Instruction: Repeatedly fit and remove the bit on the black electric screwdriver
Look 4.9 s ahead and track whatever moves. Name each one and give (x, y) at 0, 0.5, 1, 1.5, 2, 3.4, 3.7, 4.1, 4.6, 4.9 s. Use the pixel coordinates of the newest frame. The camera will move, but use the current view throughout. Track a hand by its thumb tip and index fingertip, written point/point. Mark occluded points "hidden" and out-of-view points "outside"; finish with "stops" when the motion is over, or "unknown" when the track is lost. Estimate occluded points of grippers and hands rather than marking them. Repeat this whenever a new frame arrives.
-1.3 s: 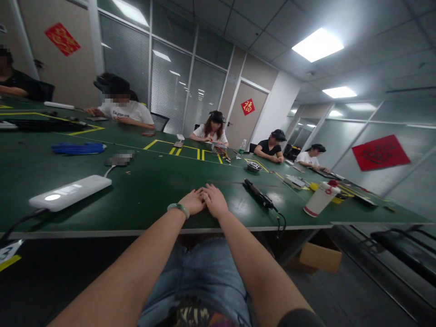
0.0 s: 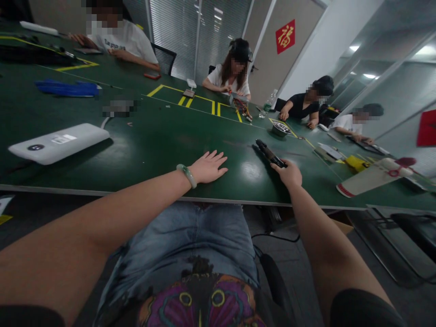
black corded electric screwdriver: (270, 155) (207, 146) (201, 138) stops
left hand: (228, 171)/(227, 157) (229, 169)/(230, 143) (227, 156)/(231, 135) (230, 151)/(231, 148) stops
right hand: (272, 164)/(280, 161) (220, 163)/(223, 148) (227, 147)/(226, 142) (240, 163)/(243, 166) (236, 152)/(236, 153) stops

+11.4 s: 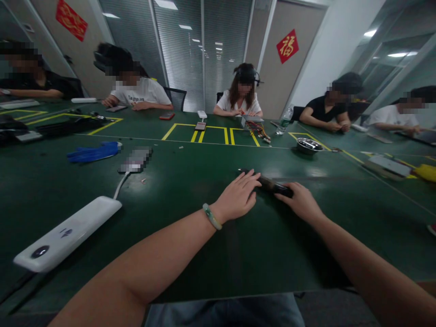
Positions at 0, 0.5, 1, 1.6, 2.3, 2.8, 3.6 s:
black corded electric screwdriver: (268, 185) (219, 186) (223, 186) (222, 184) (221, 184) (221, 184) (225, 182)
left hand: (256, 194)/(263, 187) (242, 190)/(251, 187) (254, 197)/(258, 194) (259, 195)/(255, 191) (257, 194)/(254, 192) (256, 194)/(254, 191) (255, 193)/(261, 184)
right hand: (279, 195)/(282, 187) (249, 197)/(248, 183) (269, 210)/(271, 213) (268, 196)/(268, 197) (263, 197)/(263, 198) (263, 195)/(264, 199) (266, 187)/(268, 187)

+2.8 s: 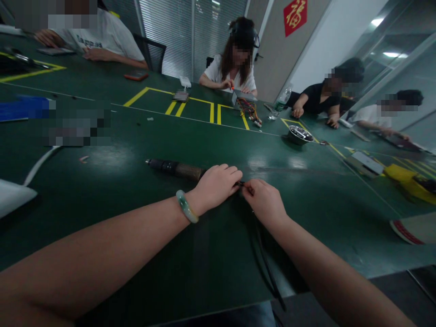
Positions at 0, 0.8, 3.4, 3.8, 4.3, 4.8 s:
black corded electric screwdriver: (192, 173) (197, 169) (317, 180) (312, 186) (258, 174) (171, 174)
left hand: (238, 186)/(236, 183) (236, 186)/(245, 175) (231, 191)/(236, 175) (234, 193)/(237, 175) (239, 188)/(244, 162) (224, 174)/(231, 160)
right hand: (245, 187)/(246, 191) (250, 177)/(252, 177) (235, 171)/(232, 157) (319, 199)/(328, 192) (268, 186)/(271, 176) (214, 185)/(209, 166)

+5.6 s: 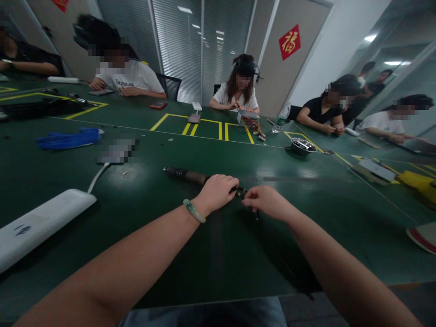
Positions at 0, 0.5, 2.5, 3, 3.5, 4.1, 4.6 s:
black corded electric screwdriver: (201, 180) (201, 178) (217, 176) (269, 184) (320, 191) stops
left hand: (237, 191)/(237, 189) (237, 190)/(237, 188) (233, 191)/(238, 184) (239, 196)/(240, 182) (240, 199)/(240, 183) (232, 204)/(242, 185) (234, 204)/(240, 187)
right hand: (244, 200)/(245, 203) (247, 192)/(245, 191) (256, 185)/(258, 184) unknown

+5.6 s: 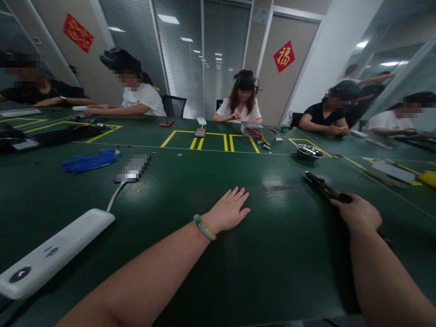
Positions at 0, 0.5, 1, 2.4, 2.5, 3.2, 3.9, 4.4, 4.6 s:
black corded electric screwdriver: (332, 193) (245, 190) (213, 200) (218, 197) (219, 198) stops
left hand: (251, 211)/(250, 194) (257, 201)/(261, 182) (256, 202)/(262, 184) (254, 204)/(254, 197) (254, 204)/(253, 197) (253, 203)/(252, 199) (255, 205)/(253, 203) (258, 210)/(254, 207) (256, 210)/(254, 207)
right hand: (330, 198)/(342, 197) (261, 198)/(260, 184) (239, 203)/(232, 185) (260, 204)/(258, 203) (261, 204)/(259, 204) (263, 211)/(261, 207) (264, 209)/(263, 208) (265, 212)/(264, 212) (264, 212)/(263, 212)

